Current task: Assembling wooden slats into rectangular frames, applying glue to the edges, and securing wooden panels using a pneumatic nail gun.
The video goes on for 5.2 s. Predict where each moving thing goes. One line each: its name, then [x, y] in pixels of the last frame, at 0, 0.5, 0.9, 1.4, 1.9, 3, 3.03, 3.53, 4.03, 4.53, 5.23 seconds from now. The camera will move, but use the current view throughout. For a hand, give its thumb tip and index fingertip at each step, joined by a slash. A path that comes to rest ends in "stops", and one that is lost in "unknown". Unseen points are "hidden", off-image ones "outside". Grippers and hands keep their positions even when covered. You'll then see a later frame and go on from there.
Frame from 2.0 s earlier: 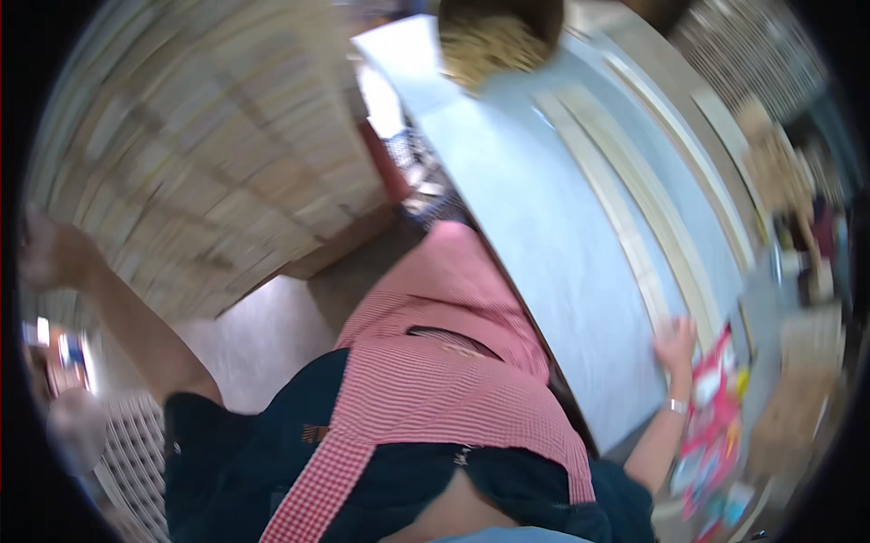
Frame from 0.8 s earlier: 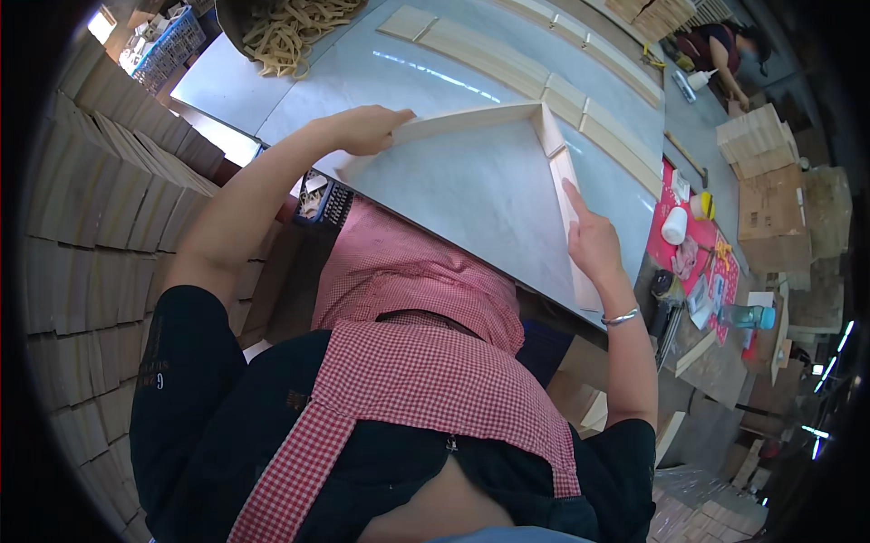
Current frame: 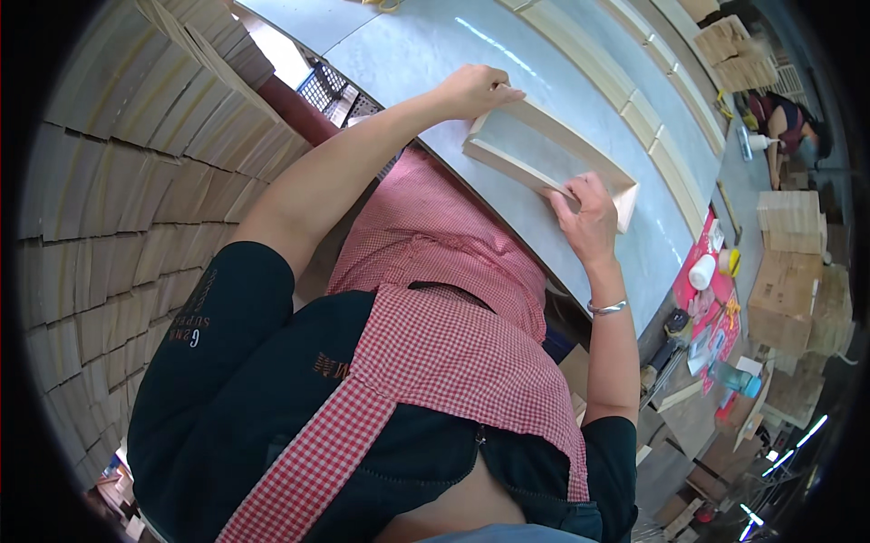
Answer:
tan rubber band: hidden hidden hidden outside outside [510, 93] [501, 107] [553, 201] [481, 106] stops
left hand: [518, 95]/[501, 96] [492, 138]/[501, 89] [475, 158]/[499, 90] [474, 172]/[508, 115] [480, 172]/[503, 108] [466, 160]/[493, 95] [467, 159]/[494, 95] [458, 156]/[486, 92] [453, 152]/[489, 94] [475, 93]/[474, 92] [441, 123]/[441, 130]
right hand: [553, 193]/[567, 191] [551, 196]/[566, 192] [494, 167]/[480, 138] [479, 93]/[467, 72] [453, 29]/[456, 31] [488, 147]/[498, 152] [477, 158]/[486, 160] [633, 258]/[645, 233] [614, 237]/[627, 204] [609, 232]/[625, 200] [598, 229]/[616, 204]

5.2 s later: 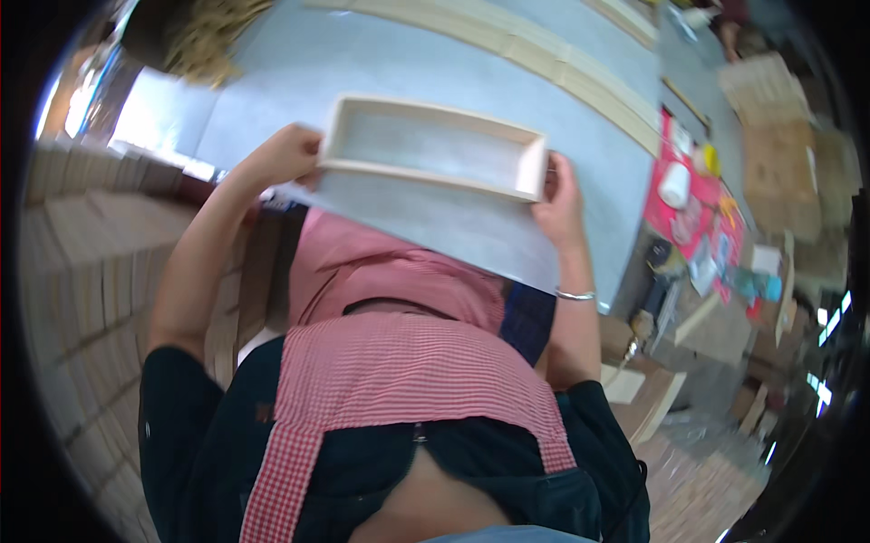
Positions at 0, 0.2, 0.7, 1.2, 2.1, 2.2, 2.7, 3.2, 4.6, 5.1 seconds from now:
white glue bottle with red nozzle: [674, 185] [674, 185] [677, 180] [471, 168] [402, 122] [403, 114] [468, 122] [572, 164] [400, 186] [504, 221]
left hand: [314, 165]/[316, 172] [292, 155]/[296, 160] [362, 176]/[357, 185] [446, 241]/[447, 222] [438, 252]/[434, 222] stops
right hand: [527, 189]/[536, 155] [600, 175]/[620, 161] [683, 185]/[687, 197] [485, 176]/[510, 140] [399, 136]/[434, 90] [400, 127]/[437, 82] [461, 130]/[505, 96] [566, 166]/[608, 151] [404, 195]/[446, 152] [504, 222]/[549, 196]

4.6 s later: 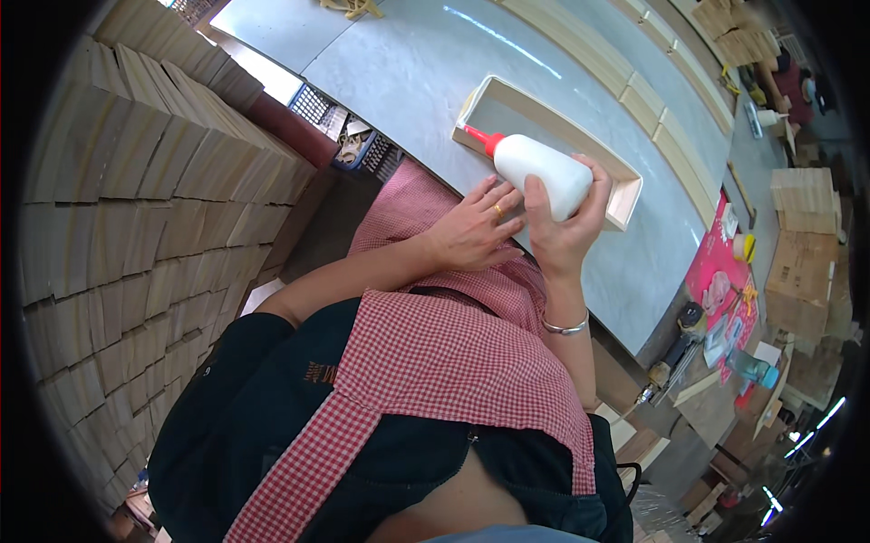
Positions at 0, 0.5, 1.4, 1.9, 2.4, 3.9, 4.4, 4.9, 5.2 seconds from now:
white glue bottle with red nozzle: [540, 174] [612, 237] [713, 283] [720, 267] stops
rectangular wooden panel: hidden hidden [612, 430] [612, 430] [615, 429] [575, 179] [545, 166] [540, 168] [552, 177]
left hand: [514, 253]/[523, 217] [514, 251]/[524, 216] [493, 248]/[500, 224] [505, 163]/[541, 139] [507, 179]/[518, 175] [458, 163]/[455, 136] [466, 151]/[463, 138] [463, 149]/[458, 142] [457, 148]/[454, 140]
right hand: [534, 184]/[581, 162] [604, 239]/[644, 230] [702, 285]/[712, 299] [718, 277]/[719, 286] [606, 406]/[588, 434] [615, 260]/[648, 192] [596, 237]/[612, 169] [584, 232]/[601, 172] [632, 271]/[642, 260]

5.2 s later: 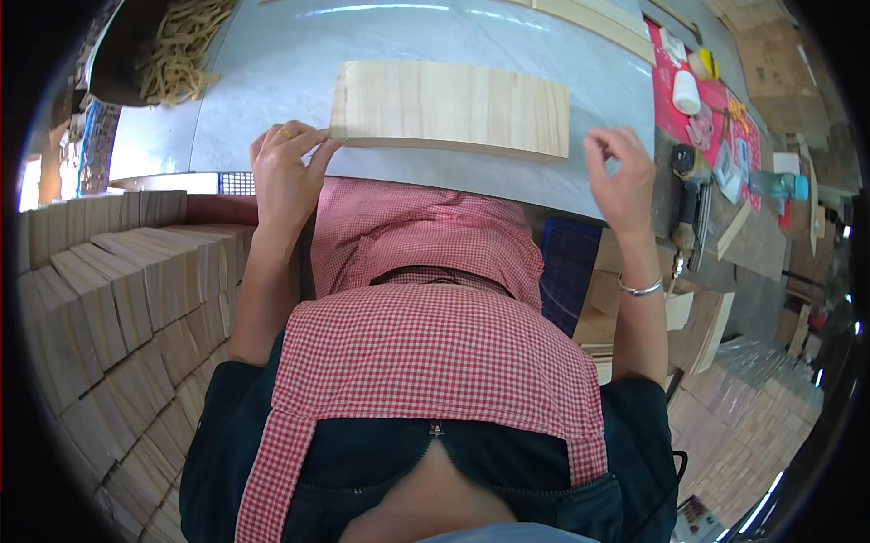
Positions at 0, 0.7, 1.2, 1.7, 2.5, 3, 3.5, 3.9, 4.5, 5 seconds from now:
folding wooden slat frame: [449, 147] [449, 147] [449, 147] [449, 147] [449, 147] [449, 147] [479, 148] [492, 141] [477, 144] [458, 137]
rectangular wooden panel: [450, 106] [445, 106] [447, 102] [447, 102] [447, 102] [447, 102] [471, 104] [488, 98] [474, 105] [480, 93]
yellow pneumatic nail gun: [689, 179] [689, 179] [689, 179] [689, 180] [645, 160] [641, 161] [613, 148] [627, 148] [593, 132] [548, 149]
left hand: [336, 143]/[330, 137] [323, 147]/[314, 141] [450, 151]/[435, 114] [501, 133]/[505, 97] [510, 127]/[518, 89] [500, 135]/[511, 81] [400, 141]/[404, 91] [428, 129]/[428, 79] [412, 141]/[411, 96] [408, 147]/[404, 99]
right hand: [584, 150]/[587, 133] [560, 162]/[561, 161] [623, 175]/[636, 156] [680, 205]/[696, 202] [631, 193]/[642, 200] [624, 199]/[633, 206] [601, 187]/[613, 183] [610, 199]/[619, 187] [584, 188]/[602, 174] [536, 203]/[552, 176]

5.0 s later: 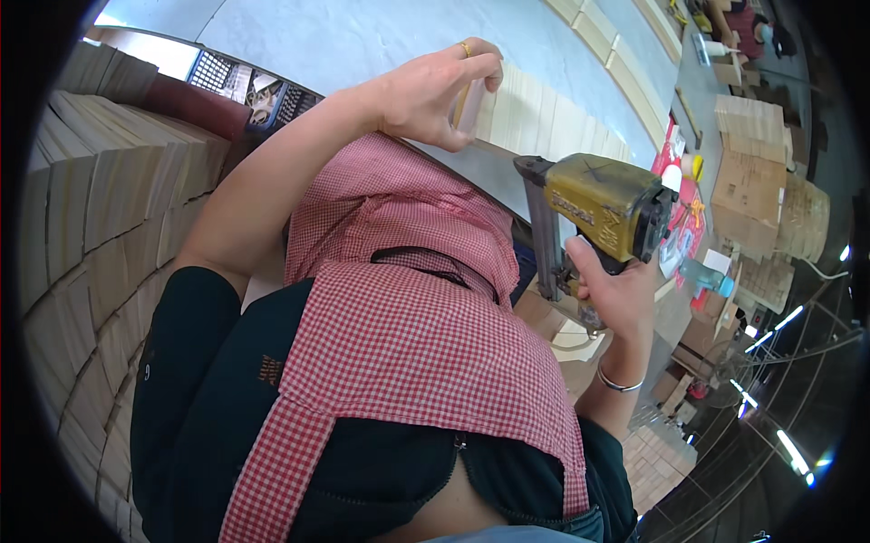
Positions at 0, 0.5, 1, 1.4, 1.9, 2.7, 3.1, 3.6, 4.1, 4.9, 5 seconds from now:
folding wooden slat frame: [510, 147] [493, 140] [491, 116] [466, 91] [466, 91] [466, 91] [466, 91] [466, 91] [505, 112] [522, 126] [522, 126]
rectangular wooden panel: [551, 122] [541, 117] [500, 92] [496, 63] [496, 63] [496, 63] [496, 63] [496, 63] [524, 82] [490, 76] [490, 76]
yellow pneumatic nail gun: [598, 204] [577, 186] [573, 203] [621, 226] [601, 210] [618, 202] [617, 186] [621, 189] [636, 231] [640, 193] [640, 194]
left hand: [454, 130]/[482, 87] [458, 134]/[483, 83] [426, 157]/[438, 75] [450, 109]/[453, 70] outside outside outside outside [502, 105]/[538, 64] [518, 117]/[550, 52] [518, 117]/[545, 52]
right hand: [573, 240]/[584, 222] [540, 228]/[553, 220] [538, 240]/[555, 223] [596, 250]/[609, 243] [581, 242]/[594, 229] [595, 234]/[613, 212] [598, 214]/[614, 197] [594, 234]/[609, 219] [615, 248]/[619, 247] [621, 211]/[619, 219] [617, 210]/[615, 220]

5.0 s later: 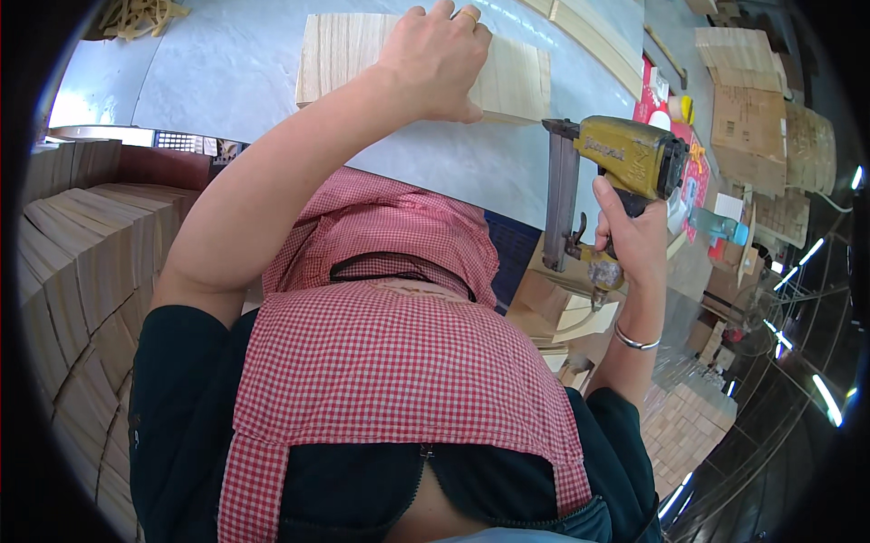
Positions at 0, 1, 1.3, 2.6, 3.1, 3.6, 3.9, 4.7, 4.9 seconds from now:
folding wooden slat frame: [435, 111] [435, 111] [435, 111] [435, 111] [435, 111] [435, 111] [464, 94] [391, 79] [390, 79]
tan rubber band: hidden hidden hidden hidden hidden hidden [461, 93] [382, 110] [385, 112]
rectangular wooden panel: [424, 65] [424, 65] [424, 65] [424, 65] [424, 65] [424, 65] [466, 72] [389, 74] [392, 75]
yellow pneumatic nail gun: [621, 157] [592, 148] [589, 145] [581, 118] [476, 61] [507, 61] [674, 176] [652, 204] [652, 204]
left hand: [467, 100]/[479, 23] [424, 101]/[410, 42] [427, 108]/[408, 52] [445, 116]/outside [432, 123]/[407, 10] [410, 121]/[388, 19] [372, 93]/[332, 43] [266, 53]/[271, 61] [268, 50]/[274, 64]
right hand: [597, 181]/[599, 192] [578, 178]/[586, 179] [577, 179]/[586, 179] [558, 190]/[571, 177] [527, 128]/[546, 133] [550, 119]/[571, 114] [651, 206]/[668, 193] [549, 76]/[554, 59] [477, 53]/[482, 49]

